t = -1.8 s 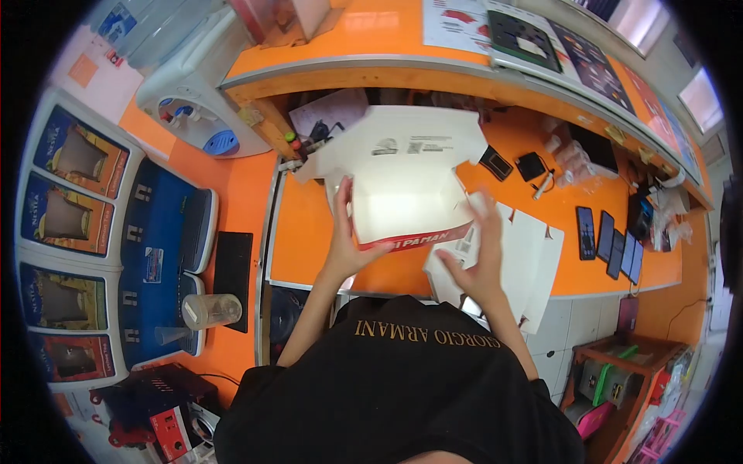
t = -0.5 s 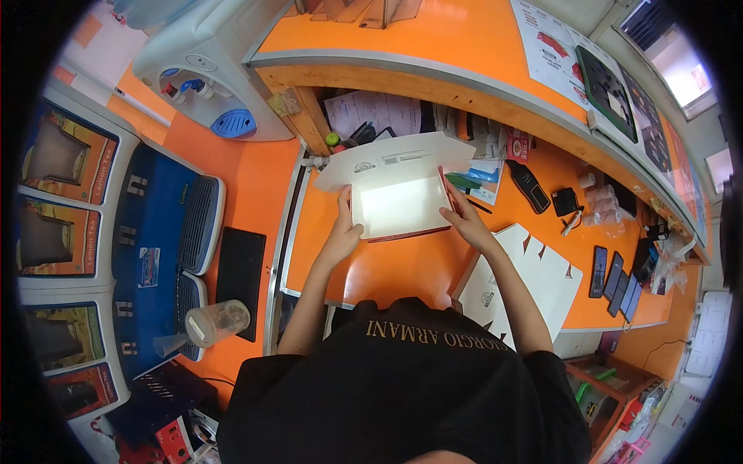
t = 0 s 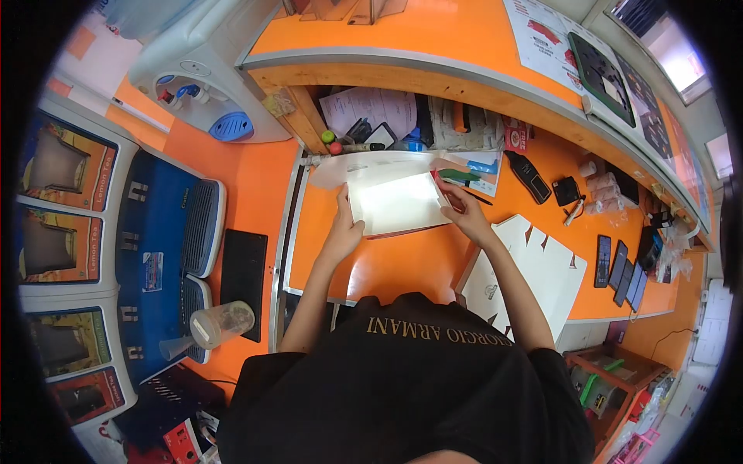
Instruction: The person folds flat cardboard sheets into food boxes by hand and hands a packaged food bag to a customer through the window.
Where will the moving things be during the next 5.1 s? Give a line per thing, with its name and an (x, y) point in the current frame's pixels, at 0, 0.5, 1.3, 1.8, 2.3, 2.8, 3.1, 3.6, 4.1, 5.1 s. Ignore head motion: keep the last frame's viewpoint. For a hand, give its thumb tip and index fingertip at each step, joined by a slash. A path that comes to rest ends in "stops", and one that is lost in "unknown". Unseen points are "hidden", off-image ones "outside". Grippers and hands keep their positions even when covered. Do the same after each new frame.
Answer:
red and white cardboard food box: (395, 197) (390, 190) (396, 192) (396, 197) (396, 195) (398, 192) (420, 242) (430, 287) (421, 235) (420, 194)
left hand: (358, 219)/(347, 179) (354, 220)/(345, 179) (354, 208)/(350, 178) (358, 215)/(352, 184) (359, 217)/(354, 184) (378, 243)/(378, 224) (379, 267)/(380, 259) (384, 314)/(385, 302) (390, 286)/(389, 277) (526, 285)/(532, 283)
right hand: (442, 205)/(440, 178) (431, 221)/(434, 177) (441, 194)/(446, 172) (446, 191)/(443, 169) (446, 195)/(444, 170) (440, 229)/(441, 213) (466, 261)/(465, 249) (479, 318)/(478, 310) (526, 254)/(539, 238) (560, 342)/(565, 350)

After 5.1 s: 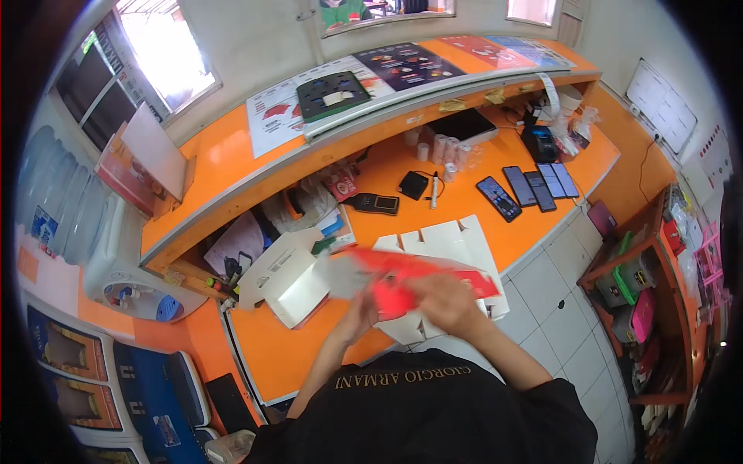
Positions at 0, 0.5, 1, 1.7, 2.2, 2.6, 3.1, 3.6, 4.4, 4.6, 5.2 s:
red and white cardboard food box: (406, 282) (434, 270) (496, 278) (524, 294) (550, 333) (557, 336) (557, 306) (558, 246) (574, 188) (578, 182) (582, 182)
left hand: (356, 285)/(387, 278) (436, 276)/(432, 259) (516, 293)/(514, 277) (522, 333)/(522, 318) (539, 358)/(539, 351) (550, 356)/(550, 356) (563, 301)/(562, 302) (559, 222)/(559, 223) (577, 168)/(565, 167) (582, 162)/(576, 162) (588, 163)/(584, 163)
right hand: (419, 300)/(428, 302) (473, 337)/(479, 318) (538, 321)/(547, 307) (574, 302)/(572, 282) (580, 348)/(571, 334) (583, 338)/(586, 322) (581, 291)/(576, 282) (569, 173)/(563, 163) (566, 153)/(566, 146) (572, 160)/(573, 155) (577, 165)/(578, 164)

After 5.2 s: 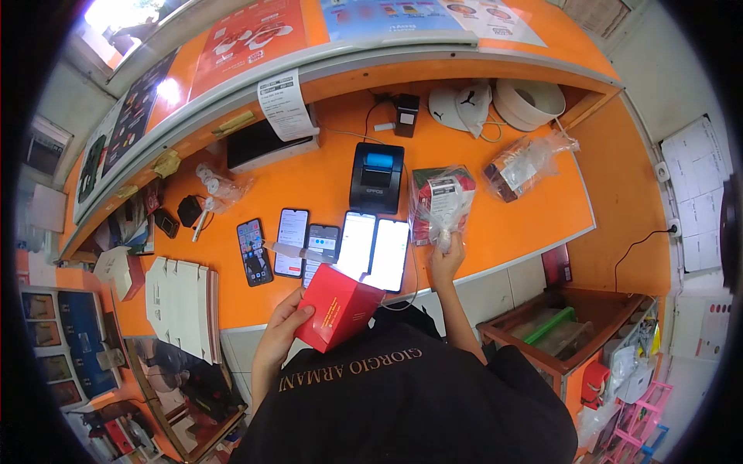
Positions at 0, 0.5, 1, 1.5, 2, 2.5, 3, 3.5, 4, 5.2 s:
red and white cardboard food box: (337, 305) (290, 306) (250, 360) (204, 400) (178, 429) outside outside outside outside outside
clear plastic bag with packed red food box: (442, 203) (453, 193) (176, 28) (64, 143) hidden hidden hidden hidden hidden hidden
left hand: (310, 303)/(320, 293) (270, 305)/(279, 287) (232, 374)/(231, 356) (191, 412)/(179, 387) (171, 458)/(155, 443) outside outside outside outside outside
right hand: (442, 237)/(445, 235) (518, 103)/(524, 57) outside (99, 143)/(75, 113) (208, 391)/(174, 368) outside outside outside outside outside

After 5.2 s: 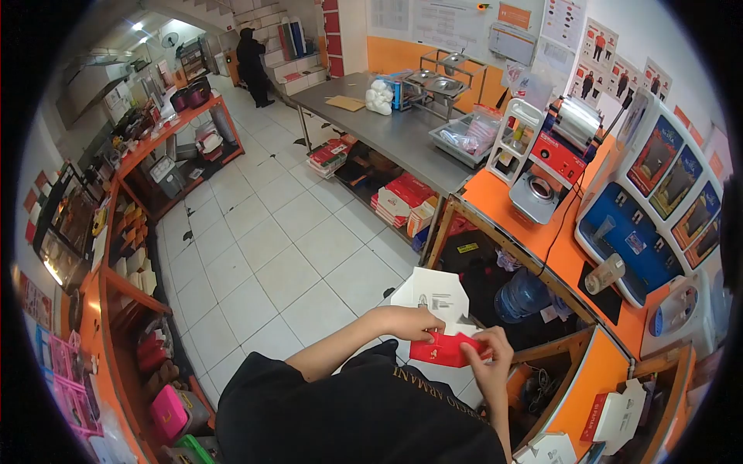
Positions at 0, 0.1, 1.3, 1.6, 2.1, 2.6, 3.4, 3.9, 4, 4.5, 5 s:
red and white cardboard food box: (441, 327) (438, 328) (551, 405) outside (602, 440) (617, 428) (614, 415) (610, 411) stops
left hand: (431, 339)/(435, 333) (430, 338)/(434, 333) (529, 412)/(571, 383) outside/(578, 442) (598, 427)/(626, 403) (620, 403)/(628, 397) (616, 391)/(629, 389) (617, 384)/(630, 387) (616, 385)/(630, 388) stops
right hand: (463, 344)/(473, 341) (452, 342)/(463, 338) (542, 412)/(554, 412) outside (580, 463)/outside (617, 449)/(613, 453) (607, 436)/(611, 442) (600, 433)/(604, 438) (601, 431)/(606, 437) (603, 439)/(611, 439) (599, 440)/(609, 441)

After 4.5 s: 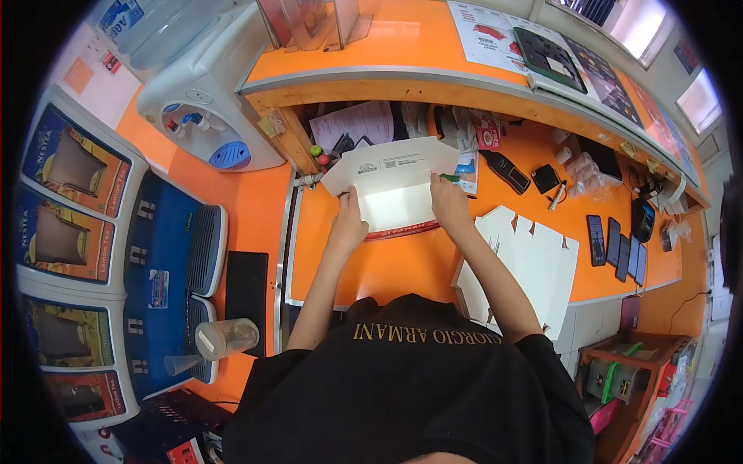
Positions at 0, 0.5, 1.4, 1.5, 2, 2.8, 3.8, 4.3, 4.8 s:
red and white cardboard food box: (522, 273) (522, 273) (517, 273) (514, 271) (557, 265) (484, 235) (517, 293) (509, 304) (552, 282)
left hand: (361, 219)/(349, 183) (361, 221)/(351, 186) (387, 217)/(363, 184) (418, 226)/(399, 190) (523, 268)/(523, 266) (548, 288)/(557, 275) (502, 300)/(506, 292) (513, 303)/(515, 300) (521, 281)/(523, 266)
right hand: (440, 189)/(435, 168) (442, 193)/(437, 170) (536, 233)/(568, 230) (545, 260)/(583, 262) (589, 266)/(594, 260) (558, 310)/(583, 298) (526, 320)/(537, 307) (516, 326)/(539, 314) (588, 331)/(593, 331)

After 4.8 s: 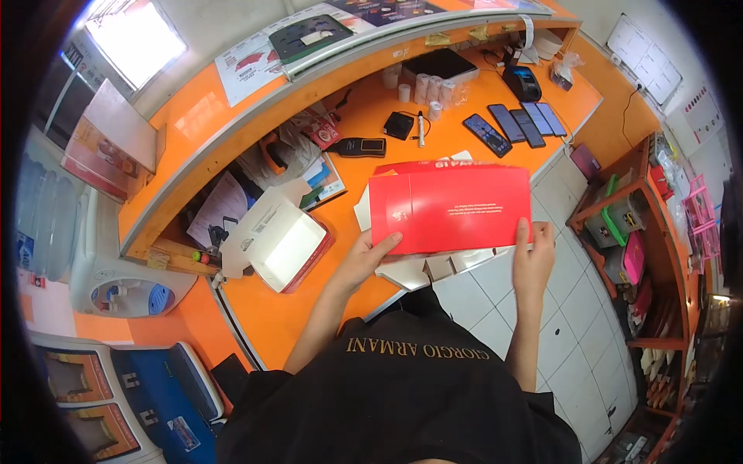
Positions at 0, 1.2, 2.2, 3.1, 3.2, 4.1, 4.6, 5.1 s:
red and white cardboard food box: (449, 209) (394, 242) (403, 221) (400, 254) (405, 252) (361, 238) (325, 237) (276, 228)
left hand: (399, 237)/(401, 221) (380, 210)/(400, 203) (419, 249)/(429, 221) (390, 268)/(400, 259) (394, 268)/(404, 260) (376, 264)/(390, 246) (329, 278)/(265, 236) (290, 274)/(245, 247)
right hand: (514, 224)/(523, 219) (447, 242)/(456, 215) (437, 241)/(440, 229) (425, 265)/(430, 257) (433, 258)/(438, 251) (396, 264)/(394, 250) (311, 299)/(303, 270) (302, 234)/(308, 182)

